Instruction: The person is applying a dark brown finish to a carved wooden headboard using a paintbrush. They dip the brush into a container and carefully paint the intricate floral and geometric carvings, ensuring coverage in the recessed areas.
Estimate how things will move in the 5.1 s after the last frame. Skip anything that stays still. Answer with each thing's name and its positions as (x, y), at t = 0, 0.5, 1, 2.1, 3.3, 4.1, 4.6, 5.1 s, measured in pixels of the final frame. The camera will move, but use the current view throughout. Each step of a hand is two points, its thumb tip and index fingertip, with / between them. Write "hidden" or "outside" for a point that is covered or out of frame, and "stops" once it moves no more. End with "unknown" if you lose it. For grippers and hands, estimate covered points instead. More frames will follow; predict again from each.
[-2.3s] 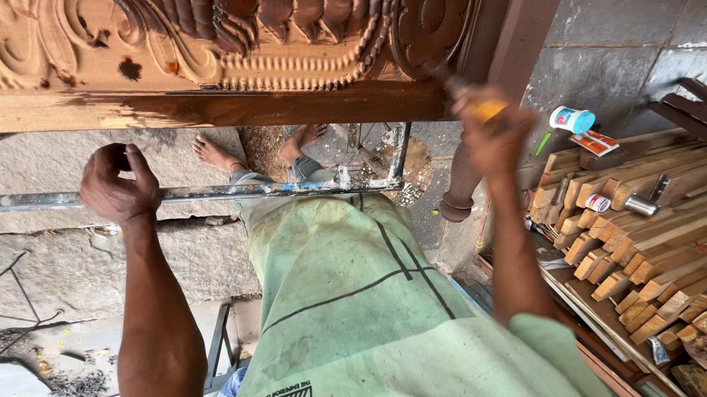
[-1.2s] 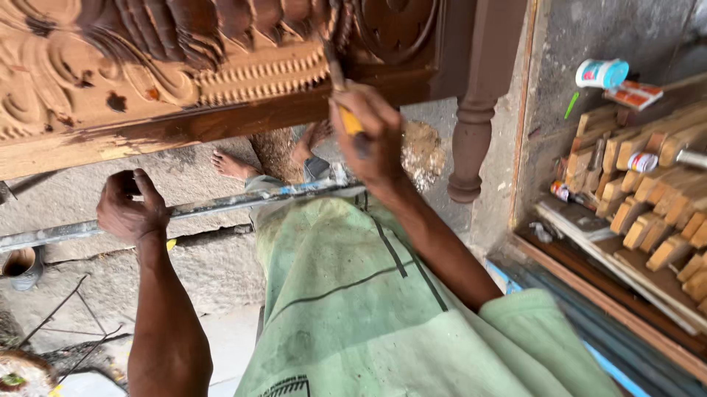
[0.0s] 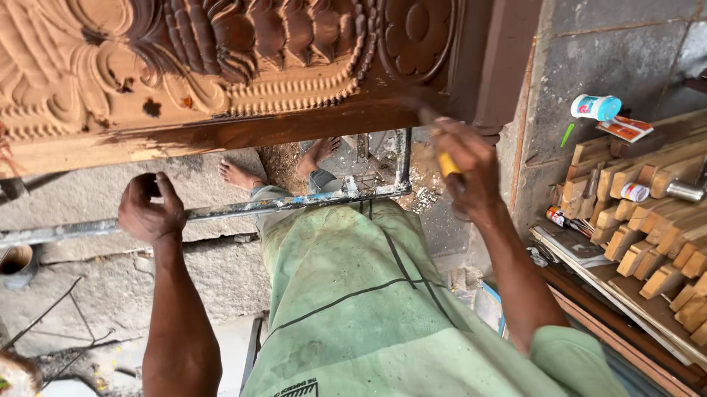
yellow-handled paintbrush: (439, 146) (429, 98) (399, 102) (353, 140) (465, 69) (419, 151) (527, 128) (318, 139)
left hand: (157, 175)/(159, 184) (154, 174)/(152, 189) (156, 176)/(155, 186) (155, 180)/(155, 188) (154, 186)/(156, 186) (154, 185)/(156, 190) (157, 184)/(157, 190) (168, 185)/(168, 192)
right hand: (432, 133)/(429, 129) (404, 90)/(411, 90) (388, 96)/(392, 94) (341, 143)/(347, 142) (453, 77)/(461, 75) (410, 152)/(413, 142) (503, 119)/(509, 115) (296, 146)/(301, 138)

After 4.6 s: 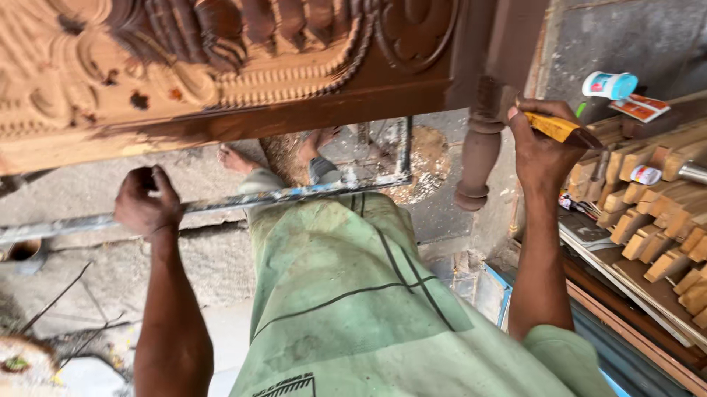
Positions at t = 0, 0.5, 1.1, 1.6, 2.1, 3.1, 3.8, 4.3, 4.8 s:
yellow-handled paintbrush: (536, 119) (319, 130) (309, 139) (298, 125) (343, 80) (367, 71) (384, 96) (381, 87) outside
left hand: (157, 173)/(156, 179) (167, 174)/(168, 181) (146, 178)/(144, 182) (133, 177)/(137, 180) (128, 174)/(130, 177) (128, 176)/(131, 177) stops
right hand: (511, 110)/(518, 106) (296, 138)/(300, 129) (303, 144)/(293, 135) (290, 135)/(276, 121) (329, 96)/(324, 84) (353, 83)/(348, 74) (366, 84)/(363, 74) (359, 85)/(349, 79) (392, 8)/(378, 0)

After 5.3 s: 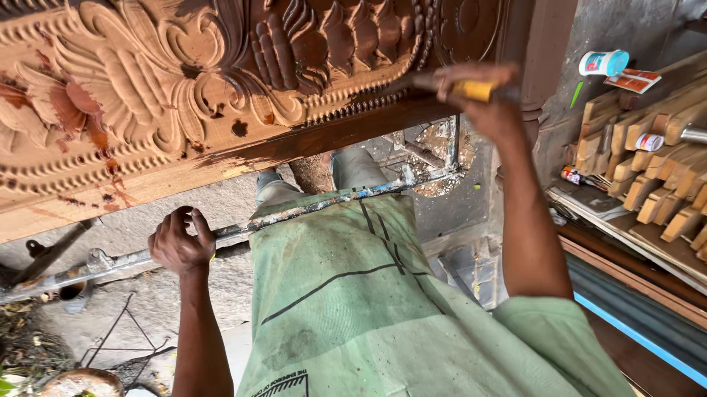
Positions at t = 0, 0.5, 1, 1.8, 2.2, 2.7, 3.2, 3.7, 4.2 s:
yellow-handled paintbrush: (458, 87) (459, 79) (460, 70) (512, 66) (479, 84) (474, 86) (411, 41) (392, 45) (392, 65)
right hand: (435, 84)/(436, 80) (464, 12)/outside (453, 49)/(458, 55) (484, 52)/(502, 52) (473, 82)/(493, 76) (446, 78)/(463, 76) (404, 66)/(409, 42) (379, 76)/(381, 56) (388, 86)/(383, 68)

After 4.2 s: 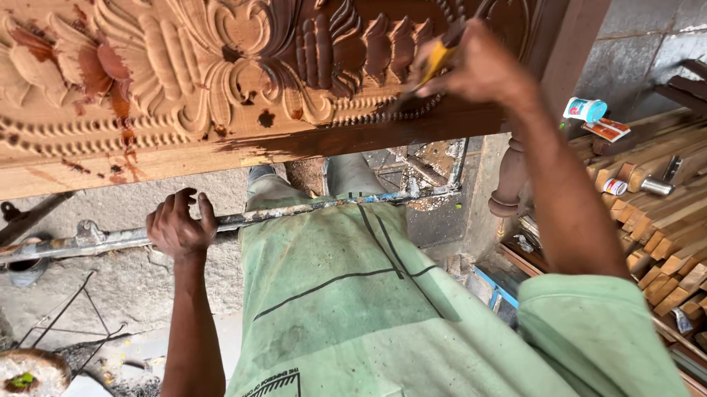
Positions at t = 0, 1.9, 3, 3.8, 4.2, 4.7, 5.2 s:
yellow-handled paintbrush: (425, 72) (545, 102) (434, 103) (390, 156) (420, 170) (416, 120) (401, 117)
left hand: (199, 191)/(194, 196) outside (204, 179)/(205, 191) (206, 174)/(206, 180) stops
right hand: (418, 91)/(416, 74) (525, 97)/(536, 93) (416, 110)/(419, 108) (387, 152)/(378, 144) (407, 157)/(402, 147) (402, 123)/(402, 116) (393, 125)/(392, 115)

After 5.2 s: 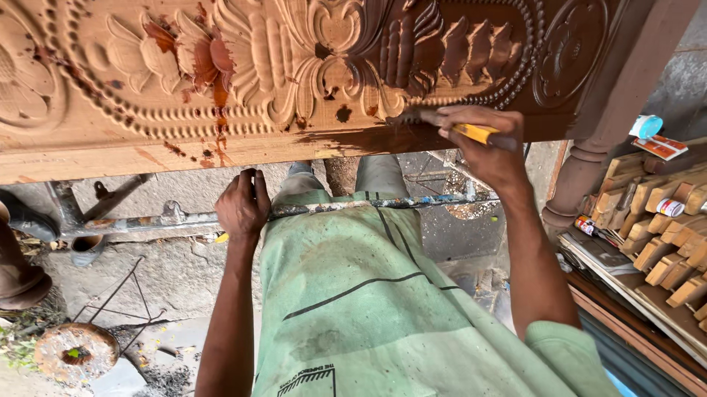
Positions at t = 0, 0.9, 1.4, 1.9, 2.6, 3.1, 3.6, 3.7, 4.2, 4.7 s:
yellow-handled paintbrush: (455, 126) (458, 102) (451, 132) (459, 142) (465, 94) (477, 103) (487, 94) (483, 117) (487, 170) (493, 133)
right hand: (446, 133)/(446, 123) (443, 110)/(447, 108) (433, 130)/(432, 117) (443, 138)/(442, 129) (450, 93)/(449, 93) (460, 96)/(459, 93) (477, 100)/(478, 90) (468, 108)/(467, 99) (475, 149)/(472, 143) (479, 139)/(478, 131)

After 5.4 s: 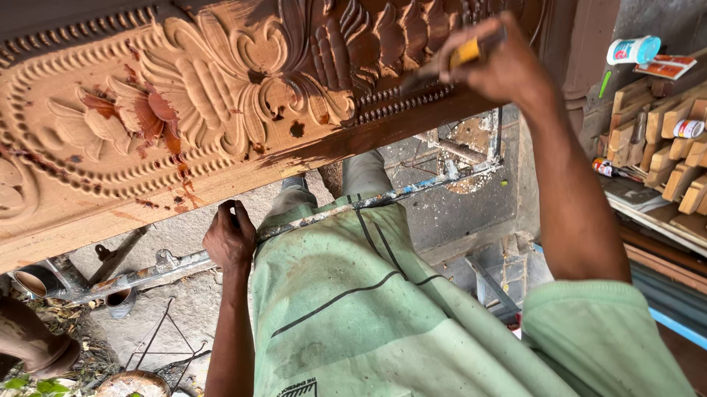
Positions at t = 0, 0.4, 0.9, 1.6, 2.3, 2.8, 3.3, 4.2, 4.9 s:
yellow-handled paintbrush: (455, 58) (415, 75) (407, 68) (330, 193) (241, 192) (113, 85) outside outside outside
left hand: (236, 203)/(234, 204) (237, 203)/(236, 206) (238, 206)/(235, 207) (240, 209)/(238, 211) (218, 244)/(221, 252) outside/(12, 275) outside outside outside
right hand: (439, 67)/(439, 60) (407, 93)/(405, 81) (400, 90)/(397, 79) (338, 191)/(330, 181) (241, 195)/(233, 186) (81, 58)/(77, 46) outside outside outside

